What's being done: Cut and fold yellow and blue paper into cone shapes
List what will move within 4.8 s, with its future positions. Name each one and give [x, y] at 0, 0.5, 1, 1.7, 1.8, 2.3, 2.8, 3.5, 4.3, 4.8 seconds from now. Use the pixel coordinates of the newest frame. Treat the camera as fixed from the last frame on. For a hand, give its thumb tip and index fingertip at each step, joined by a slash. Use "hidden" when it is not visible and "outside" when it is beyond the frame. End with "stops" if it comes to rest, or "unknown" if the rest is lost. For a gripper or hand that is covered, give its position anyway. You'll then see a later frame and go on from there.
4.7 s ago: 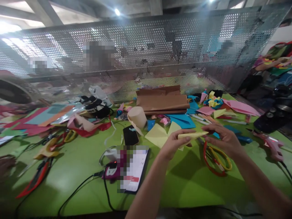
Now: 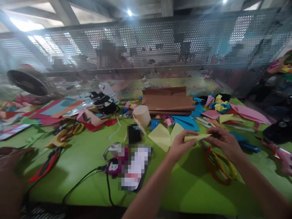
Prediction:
yellow paper cone: [197, 137] [195, 140] [197, 140] [197, 140] [197, 140] [200, 131] [195, 135] stops
left hand: [199, 140]/[197, 136] [200, 142]/[198, 139] [199, 142]/[198, 136] [197, 146]/[198, 136] [197, 146]/[200, 137] [189, 132]/[187, 130] [195, 136]/[189, 141] [193, 134]/[189, 138] stops
right hand: [207, 138]/[206, 132] [207, 141]/[207, 139] [207, 141]/[206, 137] [210, 135]/[207, 137] [209, 135]/[208, 142] [215, 133]/[213, 136] [209, 138]/[208, 141] [205, 143]/[204, 139] [204, 143]/[203, 139] [204, 142]/[205, 143]

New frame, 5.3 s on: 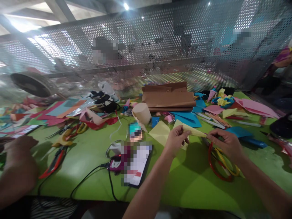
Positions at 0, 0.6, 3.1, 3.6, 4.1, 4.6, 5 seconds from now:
yellow paper cone: [194, 131] [195, 131] [180, 125] [183, 127] [185, 128] stops
red and yellow scissors: [221, 160] [221, 160] [232, 153] [238, 160] stops
left hand: [192, 130]/[188, 133] [194, 132]/[191, 133] [182, 123]/[186, 126] [185, 125]/[196, 128] [190, 128]/[197, 128] [193, 130]/[197, 128] [194, 131]/[198, 129]
right hand: [208, 136]/[208, 139] [204, 138]/[206, 140] [225, 151]/[220, 143] [191, 138]/[193, 134] [194, 138]/[196, 136] stops

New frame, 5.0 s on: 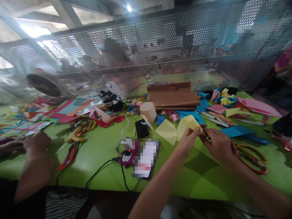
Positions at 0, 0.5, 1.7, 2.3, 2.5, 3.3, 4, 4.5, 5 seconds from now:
yellow paper cone: [193, 124] [192, 124] [200, 138] [201, 142] [200, 145] [203, 144] [205, 146] stops
red and yellow scissors: [243, 153] [243, 153] [235, 144] stops
blue paper sheet: [238, 131] [238, 131] [238, 131] [232, 129] [240, 119] [234, 118] stops
left hand: [200, 127]/[203, 126] [203, 128]/[203, 126] [199, 140]/[195, 141] [197, 145]/[195, 141] [197, 146]/[196, 141] [205, 148]/[200, 143] [206, 151]/[201, 147] [207, 151]/[201, 147] [206, 151]/[202, 145]
right hand: [201, 134]/[203, 134] [201, 135]/[203, 133] [243, 157]/[236, 151] [244, 130]/[238, 127] [248, 119]/[246, 118] [191, 118]/[187, 111] unknown

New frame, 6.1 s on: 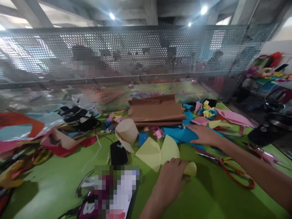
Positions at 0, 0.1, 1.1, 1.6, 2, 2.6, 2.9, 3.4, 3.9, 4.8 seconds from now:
yellow paper cone: [190, 169] [190, 171] [191, 171] [191, 173] [191, 173] [191, 171] [191, 171] [189, 170] [187, 164] [161, 149]
blue paper sheet: [228, 139] [228, 139] [228, 139] [228, 139] [228, 139] [228, 139] [228, 139] [220, 143] [212, 143] [197, 147]
folded brown paper: [155, 111] [155, 111] [154, 110] [140, 101] [144, 109] [147, 111] stops
left hand: [190, 179]/[190, 165] [190, 179]/[190, 164] [192, 182]/[188, 167] [185, 181]/[188, 169] [188, 182]/[188, 170] [192, 187]/[189, 168] [191, 185]/[188, 165] [185, 178]/[186, 165] [184, 172]/[185, 162] [159, 153]/[156, 141]
right hand: [191, 142]/[186, 126] [191, 142]/[186, 126] [171, 120]/[167, 115] [164, 103]/[164, 103] [160, 118]/[157, 115] [188, 130]/[183, 121] [191, 143]/[187, 133] [195, 135]/[193, 134] [205, 135]/[200, 128] [204, 146]/[200, 132]

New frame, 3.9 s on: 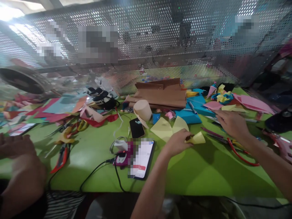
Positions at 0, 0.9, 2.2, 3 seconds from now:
yellow paper cone: [197, 139] [172, 126] [170, 130] [170, 130]
blue paper sheet: [224, 120] [207, 124] [216, 169] [214, 156]
left hand: [193, 145]/[194, 138] [171, 130]/[168, 120] [190, 176]/[195, 162] [192, 159]/[192, 157]
right hand: [217, 116]/[212, 110] [214, 128]/[211, 114] [230, 179]/[220, 176] [220, 159]/[218, 147]

